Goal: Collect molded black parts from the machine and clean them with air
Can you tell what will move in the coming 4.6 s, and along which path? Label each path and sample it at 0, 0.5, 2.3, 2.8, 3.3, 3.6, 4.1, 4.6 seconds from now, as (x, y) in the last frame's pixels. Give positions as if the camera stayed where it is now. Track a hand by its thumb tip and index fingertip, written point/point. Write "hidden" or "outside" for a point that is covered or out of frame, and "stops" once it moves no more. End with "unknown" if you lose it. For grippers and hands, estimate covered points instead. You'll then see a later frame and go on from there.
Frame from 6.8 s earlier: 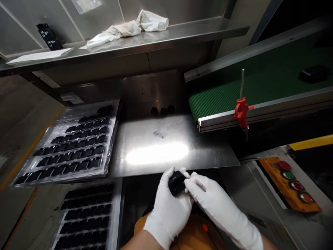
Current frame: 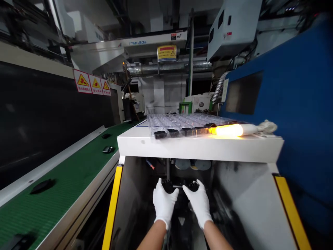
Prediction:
black molded plastic part: (19, 242) (19, 242) (19, 242) (19, 242) (19, 242) outside outside (130, 233)
black molded plastic part: (43, 185) (43, 185) (43, 185) (43, 185) (43, 185) (37, 199) (33, 198) (69, 179)
left hand: (174, 188)/(160, 178) (170, 183)/(167, 181) unknown

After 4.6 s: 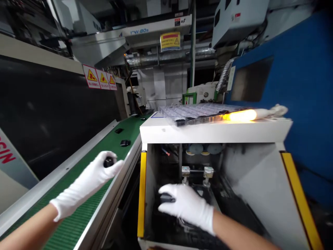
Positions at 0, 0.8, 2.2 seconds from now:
black molded plastic part: (167, 198) (203, 168) (206, 167)
black molded plastic part: (109, 162) (167, 179) (181, 168)
left hand: (123, 162)/(115, 160) (186, 171)/(178, 172) (187, 160)/(185, 161)
right hand: (161, 207)/(159, 194) (211, 175)/(206, 170) (204, 162)/(207, 157)

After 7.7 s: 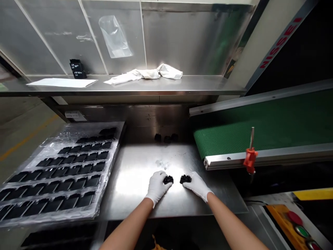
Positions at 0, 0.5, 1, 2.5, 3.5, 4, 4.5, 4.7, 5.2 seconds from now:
black molded plastic part: (168, 180) (176, 200) (198, 233) (197, 238) (206, 239) (200, 233) stops
black molded plastic part: hidden (194, 194) (215, 226) (223, 238) (226, 237) (228, 232) (229, 234) (227, 232) (226, 242)
left hand: (171, 184)/(170, 181) (180, 193)/(178, 195) (195, 215)/(203, 222) outside/(195, 214) outside/(216, 232) (215, 242)/(213, 229) (214, 241)/(219, 237) (214, 241)/(220, 239) (209, 232)/(210, 237)

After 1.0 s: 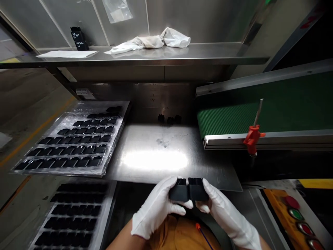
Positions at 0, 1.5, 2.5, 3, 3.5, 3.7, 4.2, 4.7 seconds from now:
black molded plastic part: (179, 191) (178, 195) (184, 194) (179, 189) (178, 190) (178, 189) (178, 190) (181, 183)
black molded plastic part: (198, 190) (201, 197) (204, 196) (207, 192) (206, 194) (205, 193) (203, 200) (195, 192)
left hand: (179, 177)/(186, 184) (193, 208)/(181, 179) (196, 205)/(194, 190) (190, 196)/(192, 188) (190, 196)/(195, 194) (190, 195)/(196, 195) (187, 189)/(188, 194) (188, 185)/(184, 183)
right hand: (202, 182)/(197, 198) (200, 199)/(191, 198) (202, 198)/(196, 196) (207, 193)/(193, 192) (207, 194)/(194, 196) (205, 193)/(194, 195) (195, 198)/(192, 192) (186, 192)/(189, 182)

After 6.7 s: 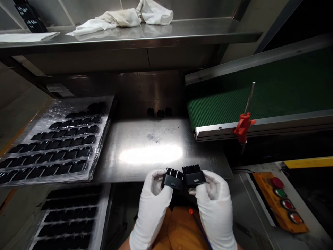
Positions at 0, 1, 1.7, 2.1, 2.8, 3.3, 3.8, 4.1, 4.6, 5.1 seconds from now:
black molded plastic part: (173, 180) (165, 178) (158, 193) (161, 173) (159, 172) (157, 174) (168, 171) (161, 171) (163, 190) (162, 205)
black molded plastic part: (194, 176) (191, 179) (185, 202) (184, 164) (180, 158) (180, 157) (178, 160) stops
red air blow gun: (243, 127) (243, 127) (243, 127) (243, 127) (243, 127) (243, 127) (243, 127) (243, 127) (260, 130) (198, 214)
left hand: (172, 180)/(165, 173) (167, 182)/(159, 176) (157, 197)/(155, 173) (165, 184)/(158, 160) (156, 170)/(157, 165) (156, 173)/(156, 168) (172, 167)/(169, 167) (167, 163)/(164, 164) (163, 178)/(168, 184) (165, 188)/(164, 197)
right hand: (199, 180)/(204, 173) (195, 184)/(202, 178) (193, 196)/(192, 191) (186, 166)/(186, 161) (181, 161)/(181, 158) (187, 157)/(182, 154) (187, 164)/(185, 157) (201, 156)/(204, 148) (242, 133)/(241, 124) (205, 215)/(203, 215)

